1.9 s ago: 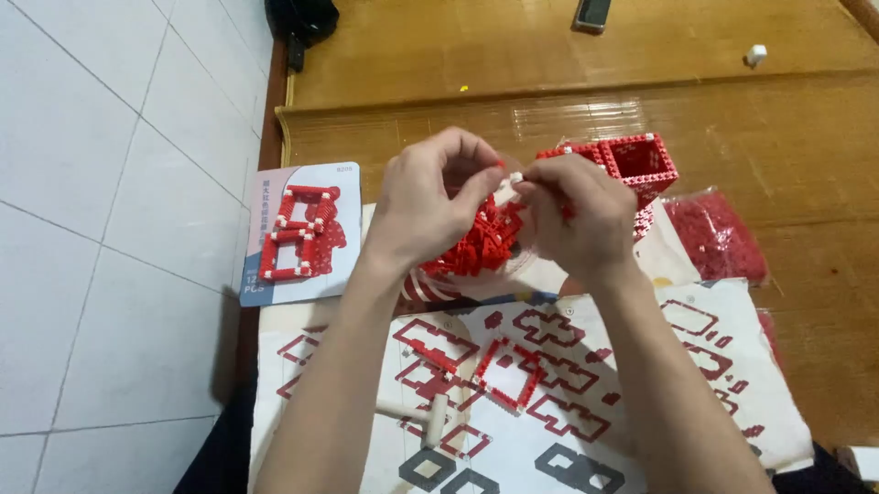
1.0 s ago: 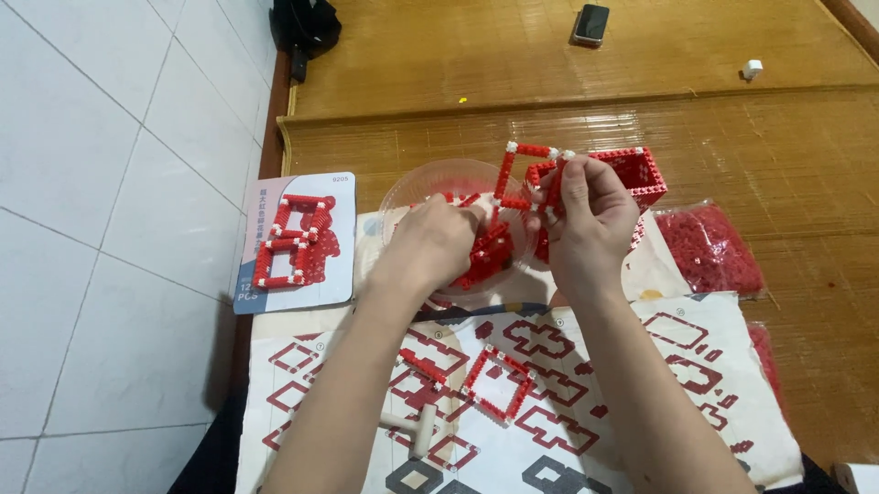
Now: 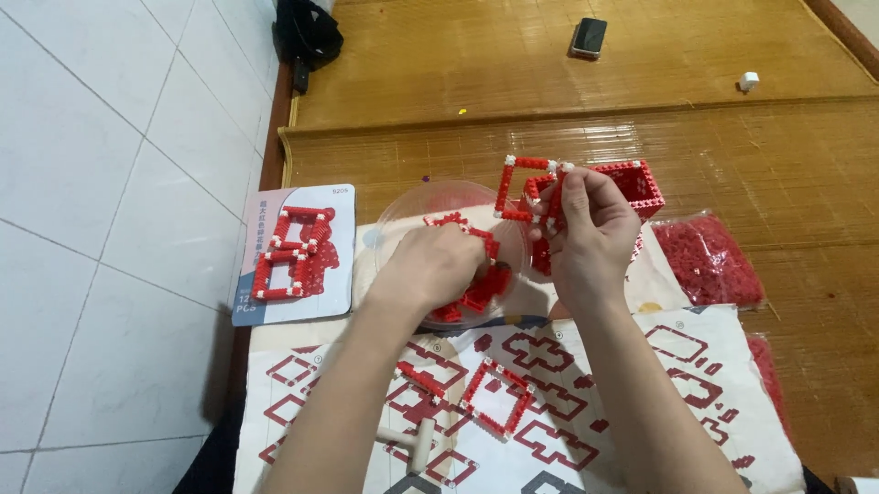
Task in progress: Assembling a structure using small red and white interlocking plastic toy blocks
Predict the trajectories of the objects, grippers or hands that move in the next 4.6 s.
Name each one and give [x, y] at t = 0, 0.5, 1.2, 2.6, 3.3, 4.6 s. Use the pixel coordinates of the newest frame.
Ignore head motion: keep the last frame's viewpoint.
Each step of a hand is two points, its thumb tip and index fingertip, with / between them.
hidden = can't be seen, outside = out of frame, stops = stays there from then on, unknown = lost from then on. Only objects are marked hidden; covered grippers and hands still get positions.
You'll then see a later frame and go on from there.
red and white square block frame: [532, 189] [533, 191] [524, 234] [545, 194] [544, 195] [537, 196]
left hand: [464, 274]/[466, 270] [485, 284]/[490, 279] [504, 230]/[496, 227] [425, 240]/[438, 253] [425, 257]/[444, 273] [438, 244]/[455, 217]
right hand: [573, 174]/[559, 175] [573, 174]/[559, 177] [539, 230]/[527, 209] [577, 177]/[575, 179] [575, 177]/[571, 175] [562, 185]/[560, 173]

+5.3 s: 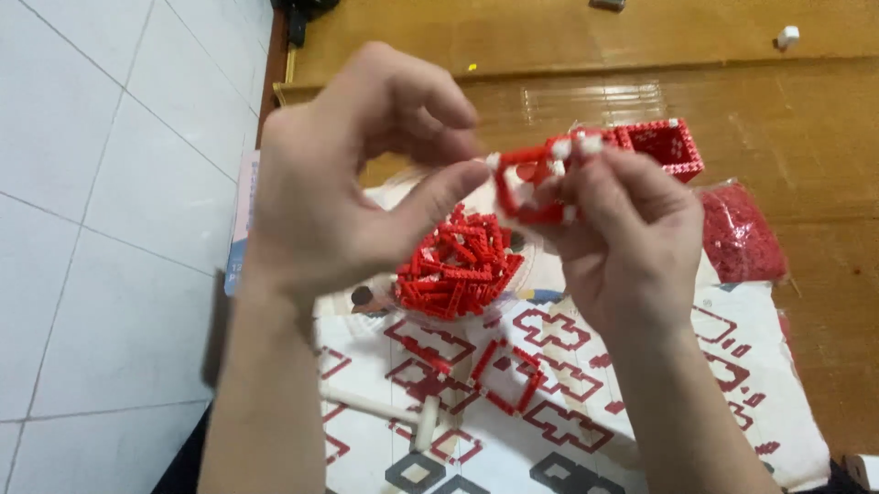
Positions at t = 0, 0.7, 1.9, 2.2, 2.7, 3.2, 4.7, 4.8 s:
red and white square block frame: [536, 182] [552, 170] [523, 179] stops
left hand: [491, 166]/[460, 123] [404, 222]/[422, 229] [430, 239]/[456, 228] [439, 248]/[448, 221] [419, 215]/[432, 225] [443, 228]/[459, 233] [437, 224]/[448, 230] [446, 237]/[453, 231]
right hand: [584, 175]/[569, 160] [597, 154]/[594, 147] [550, 160]/[545, 151] stops

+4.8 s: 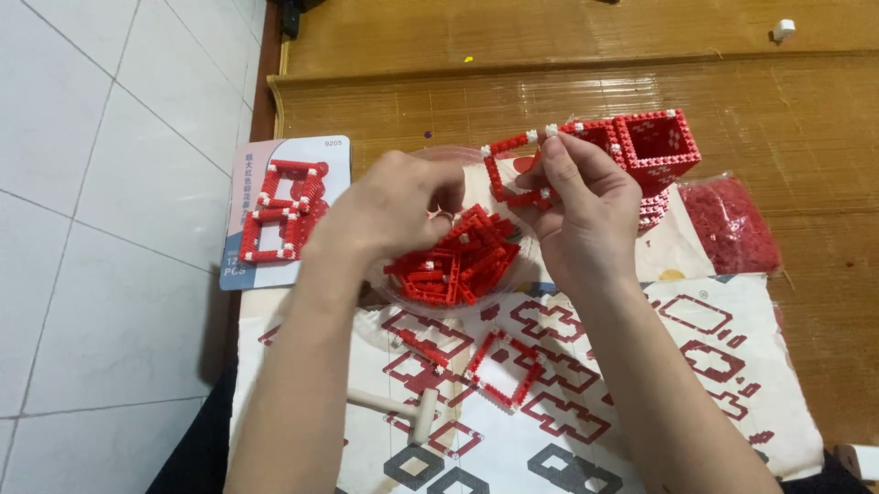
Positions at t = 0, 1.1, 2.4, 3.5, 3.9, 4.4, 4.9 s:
red and white square block frame: [521, 166] [520, 167] [517, 177] [514, 177] [508, 178] [524, 197] [529, 208]
left hand: [443, 226]/[450, 220] [407, 212]/[447, 218] [403, 238]/[421, 252] [381, 242]/[404, 251] [440, 263]/[467, 255] [511, 197]/[512, 178] [511, 159]/[539, 153]
right hand: [549, 146]/[544, 139] [548, 145]/[539, 139] [547, 152]/[542, 145] [542, 157]/[537, 144] [539, 157]/[531, 145] [543, 206]/[535, 183] [561, 210]/[544, 187]

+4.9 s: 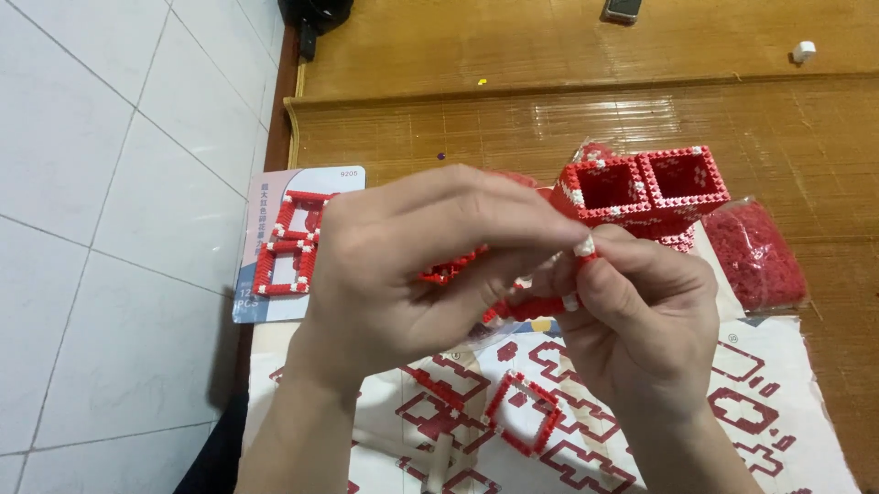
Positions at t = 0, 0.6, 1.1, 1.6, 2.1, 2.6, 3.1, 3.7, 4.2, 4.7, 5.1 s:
red and white square block frame: [560, 279] [556, 267] [586, 266] [579, 264] [578, 258] [591, 257] [586, 255] [588, 251] [520, 248] [530, 248] [554, 239]
left hand: [546, 238]/[577, 236] [563, 236]/[567, 223] [580, 248]/[598, 229] [582, 268]/[523, 293] [588, 263]/[527, 264] [565, 232]/[555, 265] [600, 262]/[533, 209] [593, 250]/[527, 217] [525, 243]/[484, 234] [517, 286]/[513, 236] [541, 349]/[564, 230]
right hand: [591, 273]/[573, 247] [593, 251]/[576, 242] [621, 256]/[607, 232] [613, 260]/[605, 232] [611, 250]/[595, 232] [604, 246]/[597, 223] [643, 259]/[620, 224] [639, 257]/[627, 227] [551, 263]/[551, 245] [572, 260]/[581, 238] [588, 272]/[599, 241]

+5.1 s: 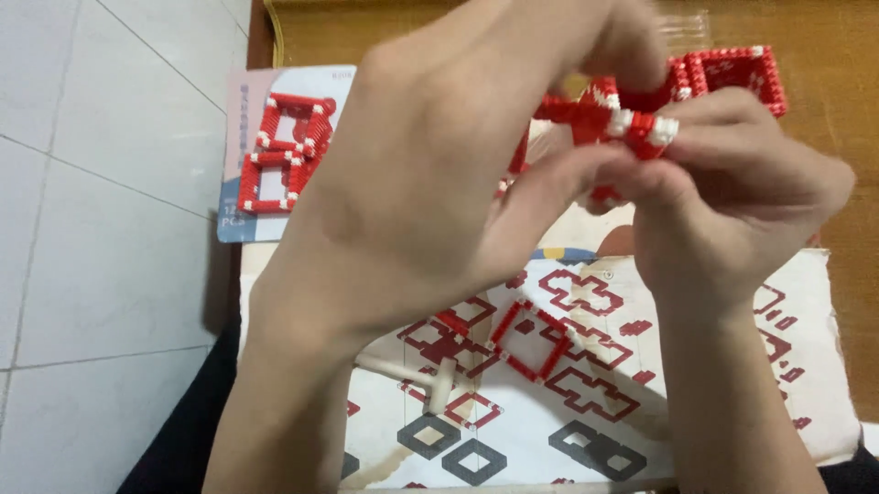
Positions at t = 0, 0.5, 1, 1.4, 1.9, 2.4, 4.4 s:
red and white square block frame: [604, 134] [407, 353] [375, 351] [363, 328] [458, 313] stops
red and white square block frame: [532, 340] [532, 340] [560, 334] stops
red block strip with white ends: [452, 322] [452, 322] [452, 322] [437, 327] [769, 245] [605, 136] [615, 135]
small cream mallet: [415, 377] [415, 377] [415, 377] [415, 377] [415, 377] [344, 440] [328, 409]
left hand: [574, 272]/[634, 107] [417, 394]/[409, 284] [380, 398]/[381, 316] [365, 377]/[355, 296] [399, 390]/[395, 348] [334, 408]/[356, 365] unknown
right hand: [637, 181]/[648, 148] [531, 373]/[550, 290] [587, 321]/[567, 298] [456, 333]/[473, 323] [764, 257]/[744, 249] [608, 160]/[607, 155] [607, 153]/[607, 137]

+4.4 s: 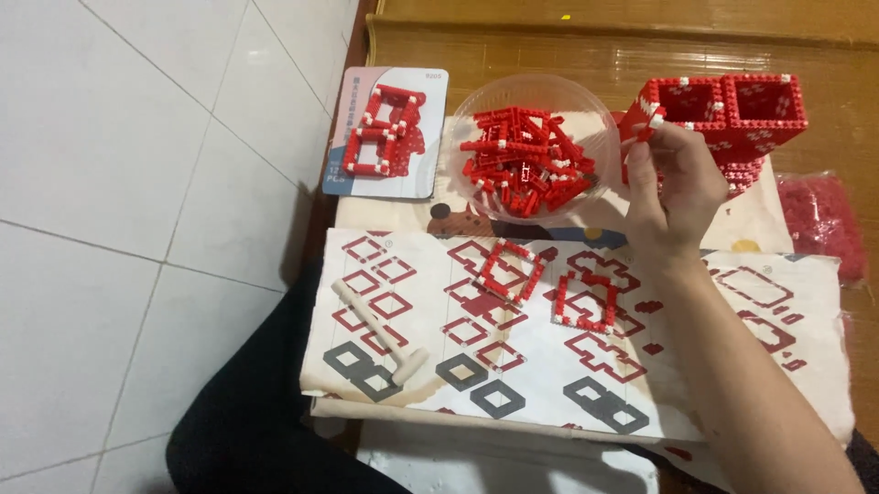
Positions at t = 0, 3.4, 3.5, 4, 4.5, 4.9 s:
red block strip with white ends: [648, 126] [663, 160] [629, 167] [562, 198] [555, 211] [553, 216]
right hand: [639, 141]/[641, 128] [628, 224]/[673, 150] [599, 224]/[647, 149] [544, 250]/[634, 154] [545, 267]/[636, 156] [546, 271]/[630, 163]

